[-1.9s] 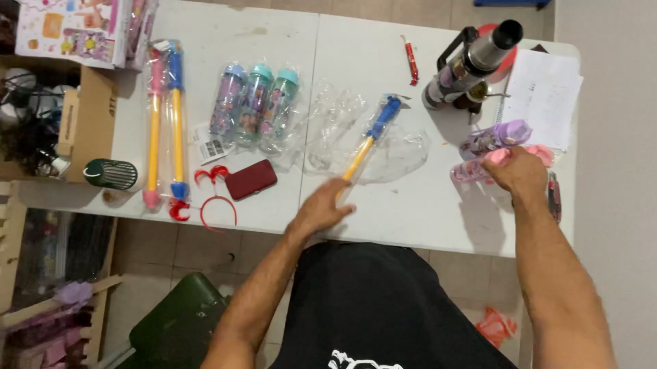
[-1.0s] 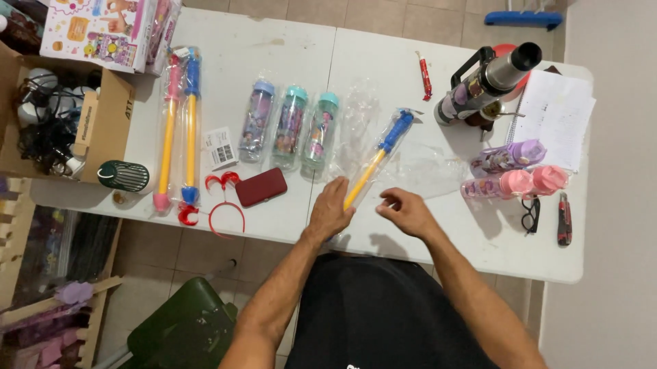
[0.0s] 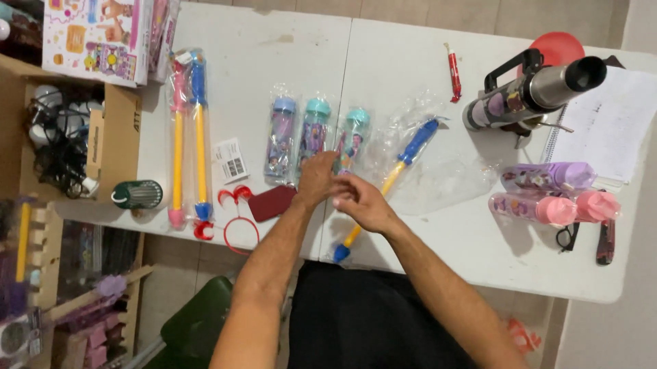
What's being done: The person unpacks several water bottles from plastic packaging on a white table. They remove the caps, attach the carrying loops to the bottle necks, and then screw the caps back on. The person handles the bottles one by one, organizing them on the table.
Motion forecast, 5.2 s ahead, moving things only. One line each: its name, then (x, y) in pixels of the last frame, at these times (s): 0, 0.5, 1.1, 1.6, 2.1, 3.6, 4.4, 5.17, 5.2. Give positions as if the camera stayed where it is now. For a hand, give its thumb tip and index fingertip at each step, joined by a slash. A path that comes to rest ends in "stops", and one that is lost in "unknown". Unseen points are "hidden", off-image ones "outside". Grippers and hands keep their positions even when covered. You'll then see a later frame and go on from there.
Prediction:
clear green cartoon bottle: (351, 146) (336, 151) (318, 150) (316, 148) (325, 159) (300, 132) (287, 126) (267, 161) (274, 166)
turquoise bottle cap: (357, 117) (346, 114) (342, 112) (341, 117) (334, 138) (262, 121) (246, 125) (232, 131) (246, 133)
clear plastic bottle bag: (351, 144) (336, 148) (318, 148) (315, 145) (312, 146) (318, 136) (349, 140) (359, 121) (359, 121)
bagged bottle with turquoise cap: (313, 133) (293, 129) (281, 111) (285, 112) (308, 126) stops
bagged bottle with blue cap: (280, 140) (280, 140) (250, 110) (257, 111) (284, 144) stops
left hand: (335, 174)/(342, 155) (313, 173)/(314, 152) (292, 160)/(289, 142) (289, 161)/(287, 142) (289, 115)/(298, 110) (263, 118)/(274, 114) (253, 126)/(258, 118) (235, 154)/(242, 119) (247, 156)/(253, 119)
right hand: (333, 201)/(333, 178) (324, 144)/(347, 140) (314, 147)/(322, 128) (314, 153)/(318, 134) (316, 178)/(321, 152) (348, 149)/(356, 159) (375, 137)/(369, 140) (293, 187)/(310, 146) (290, 194)/(308, 148)

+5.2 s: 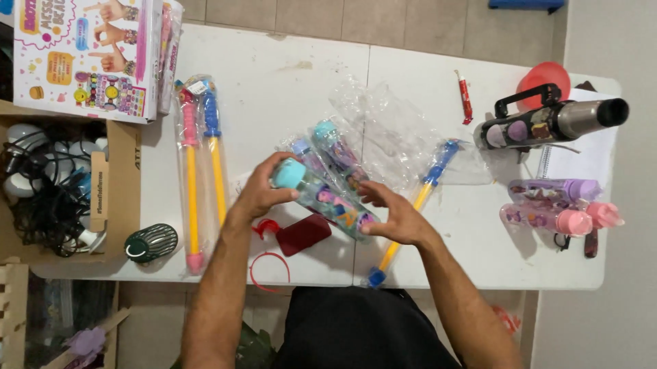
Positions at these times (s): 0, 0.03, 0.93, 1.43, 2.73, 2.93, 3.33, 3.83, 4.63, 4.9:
clear green cartoon bottle: (333, 205) (341, 209) (454, 318) (460, 307) (467, 286) (473, 284) (434, 273) (506, 288) outside (592, 272)
turquoise bottle cap: (288, 174) (304, 176) (499, 299) (493, 292) (509, 266) stops
mint green carrying loop: hidden hidden hidden hidden hidden hidden hidden hidden outside (521, 274)
clear straw: hidden hidden hidden hidden hidden hidden (517, 262) (490, 243) hidden hidden
left hand: (302, 200)/(299, 161) (315, 202)/(311, 160) (488, 326)/(471, 300) (492, 326)/(472, 290) (481, 305)/(493, 277) (485, 297)/(505, 279) (448, 283)/(459, 255) (521, 293)/(475, 244) (489, 260)/(513, 259) (495, 270)/(501, 258)
right hand: (362, 229)/(367, 184) (360, 237)/(364, 185) (498, 312)/(480, 279) (492, 304)/(480, 274) (520, 305)/(510, 292) (503, 287)/(507, 292) (539, 263)/(539, 256) (502, 262)/(507, 255) outside outside

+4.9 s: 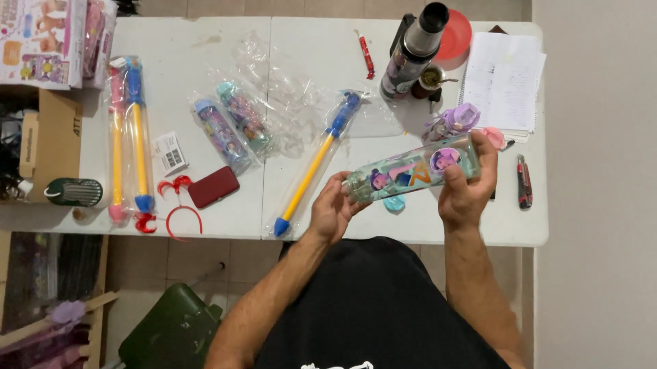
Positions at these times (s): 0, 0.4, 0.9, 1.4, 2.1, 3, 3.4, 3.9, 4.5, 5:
clear green cartoon bottle: (413, 170) (415, 177) (414, 182) (412, 176) (353, 186) (336, 213) (315, 208) (343, 218) (348, 216) (334, 213)
mint green carrying loop: (361, 187) (360, 194) (354, 198) (328, 188) (388, 184) (380, 193) (408, 174) (393, 181) (399, 176) (399, 187)
left hand: (338, 185)/(349, 177) (360, 198)/(370, 184) (342, 199)/(343, 205) (282, 185)/(298, 202) (361, 195)/(357, 164) (325, 216)/(352, 190) (314, 210)/(332, 184) (334, 242)/(372, 180) (327, 204)/(371, 193) (316, 203)/(351, 187)
right hand: (448, 168)/(475, 137) (460, 169)/(476, 142) (467, 164)/(466, 144) (465, 158)/(450, 156) (392, 201)/(370, 196) (378, 194)/(374, 176) (408, 170)/(405, 166) (410, 166)/(390, 169) (413, 188)/(385, 167) (395, 178)/(390, 169)

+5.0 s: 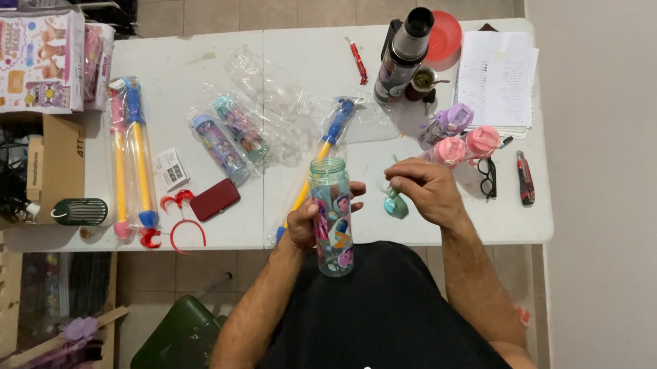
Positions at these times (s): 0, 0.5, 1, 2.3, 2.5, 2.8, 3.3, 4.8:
clear green cartoon bottle: (332, 217) (331, 216) (332, 215) (354, 232) (353, 232) (352, 232) (350, 231) (345, 235)
mint green carrying loop: (395, 189) (392, 183) (389, 184) (376, 202) (377, 202) (374, 202) (372, 198) (361, 198)
left hand: (312, 209)/(347, 191) (315, 208)/(345, 192) (322, 209)/(345, 185) (353, 189)/(371, 193) (357, 187)/(370, 187) (356, 187)/(367, 191) (355, 175)/(364, 184) (337, 183)/(359, 199)
right hand: (391, 180)/(386, 171) (399, 178)/(410, 145) (398, 177)/(403, 157) (372, 181)/(363, 181) (372, 182)/(367, 179) (372, 180)/(373, 175) (371, 208)/(368, 183) (362, 204)/(365, 199)

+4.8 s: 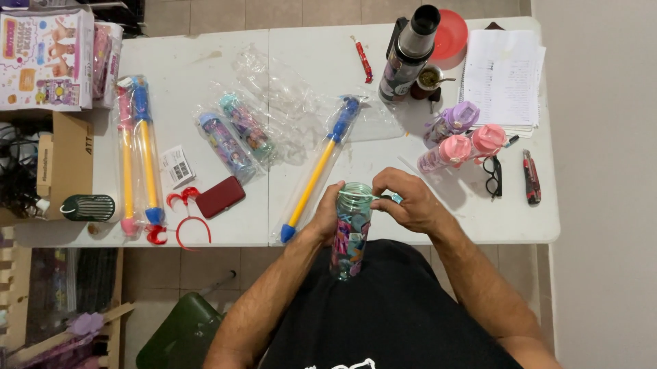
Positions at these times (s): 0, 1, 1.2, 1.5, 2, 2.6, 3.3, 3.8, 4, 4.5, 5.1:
clear green cartoon bottle: (350, 233) (349, 233) (349, 233) (349, 232) (349, 233) (348, 232) (340, 235) (334, 230) (356, 220) (350, 235) (351, 235)
mint green carrying loop: (368, 196) (358, 195) (357, 194) (356, 194) (356, 195) (355, 193) (349, 195) (344, 193) (360, 175) (355, 193) (351, 190)
left hand: (343, 181)/(364, 198) (338, 181)/(355, 194) (337, 180)/(355, 193) (336, 180)/(358, 191) (334, 184)/(360, 195) (338, 192)/(336, 182) (344, 200)/(332, 187) (342, 199)/(329, 186) (349, 177)/(337, 168) (352, 197)/(340, 187) (350, 197)/(338, 188)
right hand: (368, 202)/(371, 196) (355, 208)/(370, 193) (353, 207)/(368, 193) (351, 209)/(360, 192) (353, 210)/(361, 192) (355, 205)/(360, 187) (350, 206)/(355, 187) (347, 204)/(353, 188) (357, 180)/(359, 161) (352, 196)/(354, 180) (351, 197)/(354, 182)

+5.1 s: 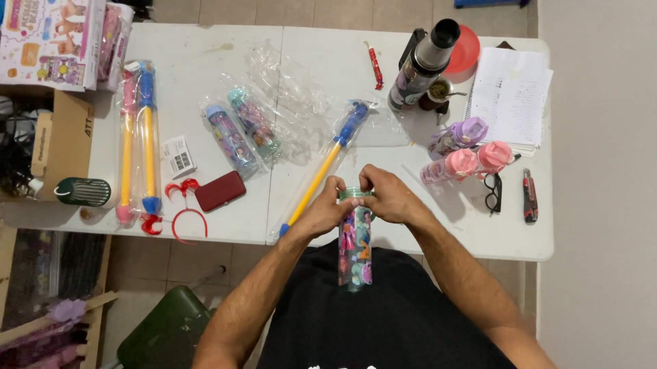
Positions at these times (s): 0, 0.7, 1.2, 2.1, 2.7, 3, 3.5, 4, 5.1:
clear green cartoon bottle: (355, 240) (358, 242) (360, 242) (351, 242) (352, 235) (352, 237) (356, 235) (360, 233) (377, 214)
mint green carrying loop: (358, 196) (371, 201) (375, 199) (356, 198) (361, 195) (360, 197) (366, 195) (374, 194) (378, 218)
left hand: (356, 202)/(345, 193) (364, 206)/(353, 192) (365, 207)/(354, 195) (349, 208)/(341, 199) (350, 205)/(336, 192) (351, 202)/(345, 192) (362, 221)/(344, 195) (367, 223)/(349, 191) (368, 232)/(374, 184)
right hand: (357, 202)/(362, 188) (378, 193)/(385, 194) (386, 194)/(389, 203) (375, 194)/(358, 191) (365, 198)/(369, 194) (369, 199)/(365, 197) (371, 195)/(371, 195) (382, 202)/(381, 186) (373, 247)/(371, 183)

